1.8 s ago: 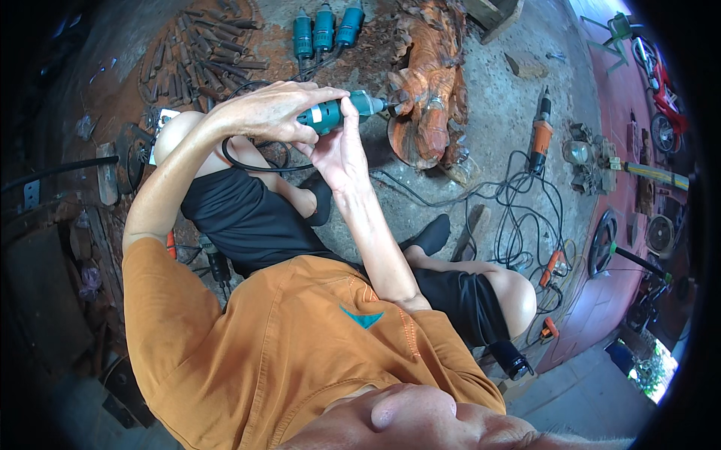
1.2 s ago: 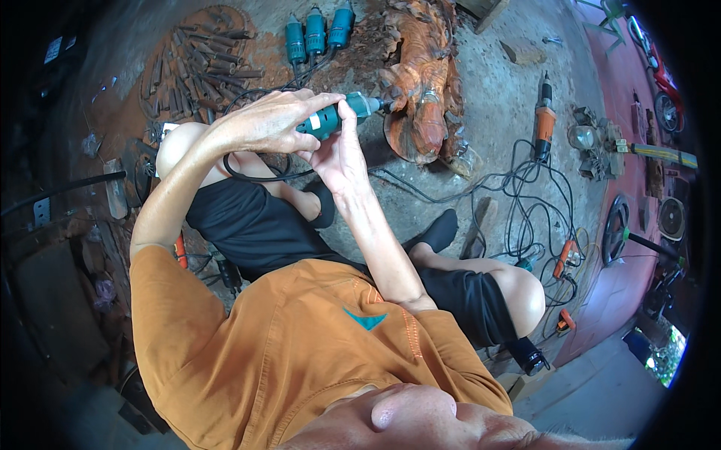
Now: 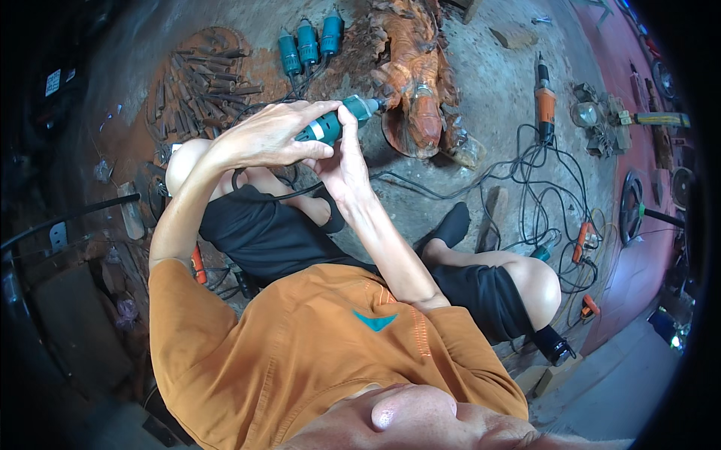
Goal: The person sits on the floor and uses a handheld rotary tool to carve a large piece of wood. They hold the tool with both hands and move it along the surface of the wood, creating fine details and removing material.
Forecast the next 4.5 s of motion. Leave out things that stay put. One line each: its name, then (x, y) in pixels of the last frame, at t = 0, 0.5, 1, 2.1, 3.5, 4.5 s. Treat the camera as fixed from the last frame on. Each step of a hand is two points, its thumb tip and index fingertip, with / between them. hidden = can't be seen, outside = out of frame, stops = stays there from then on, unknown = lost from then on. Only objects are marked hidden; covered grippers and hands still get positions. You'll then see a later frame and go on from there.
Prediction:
teal corded rotary tool: (337, 120) (345, 126) (358, 124) (369, 125) (370, 127) (373, 131)
left hand: (322, 152)/(334, 103) (301, 142)/(350, 123) (341, 160)/(366, 118) (361, 160)/(379, 118) stops
right hand: (349, 107)/(318, 112) (377, 105)/(340, 107) (394, 103)/(355, 99) (401, 105)/(367, 100) (401, 107)/(369, 102) (406, 111)/(377, 107)

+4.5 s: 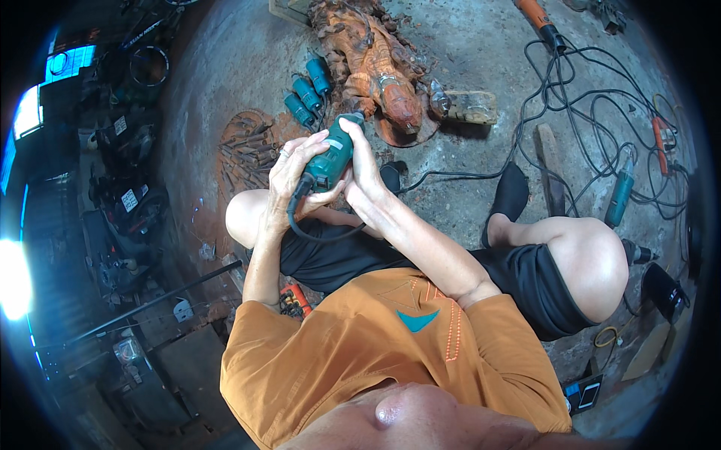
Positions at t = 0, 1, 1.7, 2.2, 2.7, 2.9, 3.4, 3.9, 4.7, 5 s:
teal corded rotary tool: (333, 151) (326, 159) (326, 177) (337, 169) (337, 162) (339, 165) stops
left hand: (341, 179)/(326, 144) (329, 204)/(315, 159) (313, 211)/(308, 175) (321, 205)/(323, 163) (318, 196)/(326, 159) (319, 196)/(328, 160) (324, 196)/(332, 159) stops
right hand: (350, 118)/(334, 128) (341, 133)/(325, 145) (330, 160)/(329, 170) (327, 161)/(328, 171) (324, 162)/(331, 165) (326, 165)/(333, 167) (329, 166)/(341, 165) stops

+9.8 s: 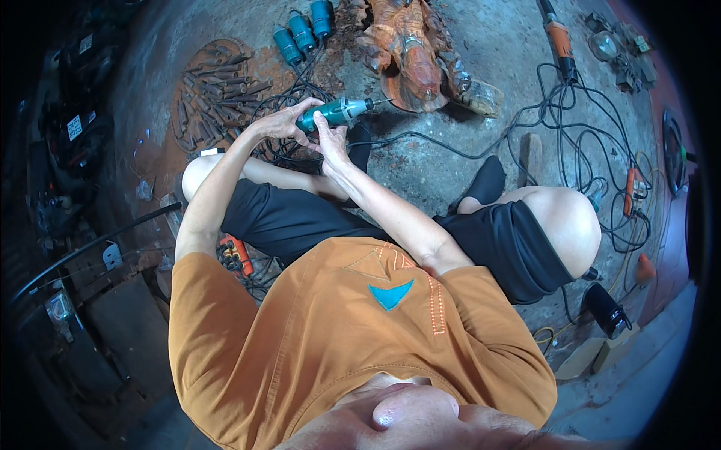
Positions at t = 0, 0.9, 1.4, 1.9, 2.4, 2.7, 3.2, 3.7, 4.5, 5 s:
teal corded rotary tool: (331, 114) (328, 111) (329, 107) (333, 109) (330, 105) (321, 103) (318, 96) (306, 84) (321, 61) (331, 53)
left hand: (305, 146)/(324, 107) (305, 143)/(322, 105) (307, 142)/(320, 103) (309, 143)/(325, 103) (304, 139)/(318, 98) (295, 138)/(312, 92) (300, 135)/(302, 88) (297, 139)/(297, 132) (284, 96)/(286, 44) (289, 78)/(299, 32)
right hand: (317, 113)/(329, 115) (314, 110)/(330, 110) (315, 107)/(328, 105) (321, 108)/(331, 108) (322, 100)/(322, 104) (318, 94)/(310, 100) (317, 87)/(310, 95) (323, 69)/(313, 77) (350, 48)/(321, 52) (360, 43)/(329, 46)

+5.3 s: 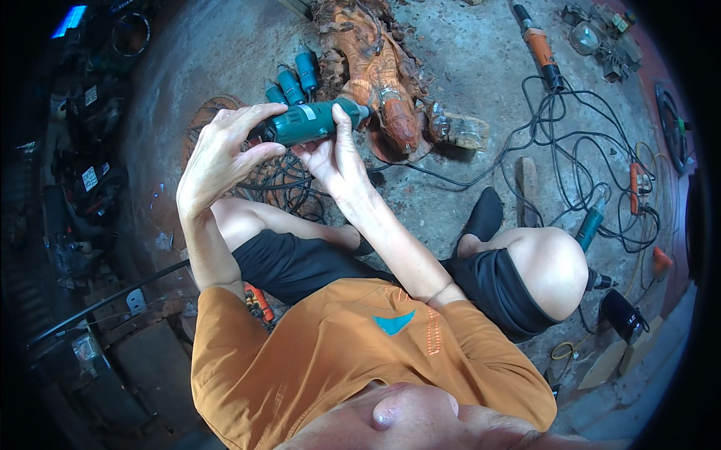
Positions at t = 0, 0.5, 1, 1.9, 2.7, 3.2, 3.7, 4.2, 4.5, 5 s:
left hand: (281, 153)/(282, 106) (286, 149)/(289, 108) (290, 154)/(295, 110) (273, 158)/(279, 116) (266, 159)/(267, 115) (277, 148)/(280, 106) (286, 149)/(290, 106) (281, 153)/(288, 112) (273, 156)/(280, 113) (260, 154)/(261, 109)
right hand: (342, 106)/(314, 108) (345, 105)/(315, 107) (348, 109)/(318, 112) (345, 115)/(314, 117) (334, 111)/(303, 116) (341, 104)/(311, 108) (350, 104)/(316, 109) (349, 112)/(318, 114) (345, 114)/(313, 118) (333, 111)/(301, 113)

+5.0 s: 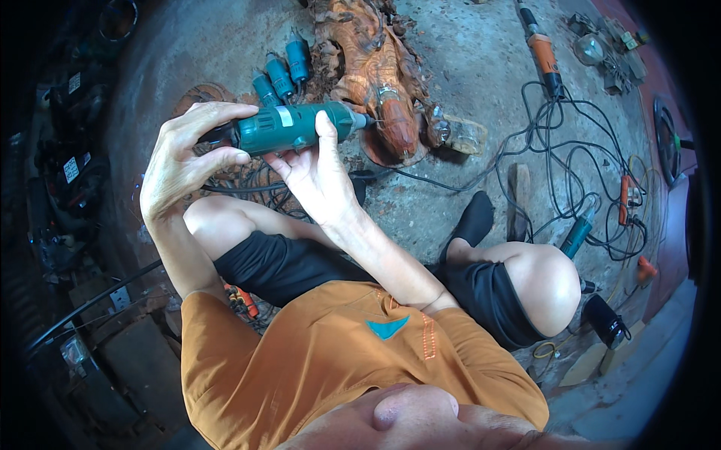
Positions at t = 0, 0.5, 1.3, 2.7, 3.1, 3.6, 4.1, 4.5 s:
teal corded rotary tool: (296, 126) (300, 121) (313, 111) (316, 115) (313, 117) (310, 119) stops
left hand: (249, 164)/(251, 111) (249, 154)/(257, 104) (269, 129)/(307, 85) (282, 128)/(313, 86) (278, 129)/(309, 90) (275, 132)/(306, 93) (271, 134)/(301, 96) (267, 136)/(300, 98)
right hand: (330, 114)/(293, 113) (322, 114)/(297, 111) (316, 108)/(301, 105) (323, 108)/(302, 102) (317, 111)/(298, 104) (314, 113)/(296, 108) (311, 116)/(294, 111) (310, 118)/(292, 113)

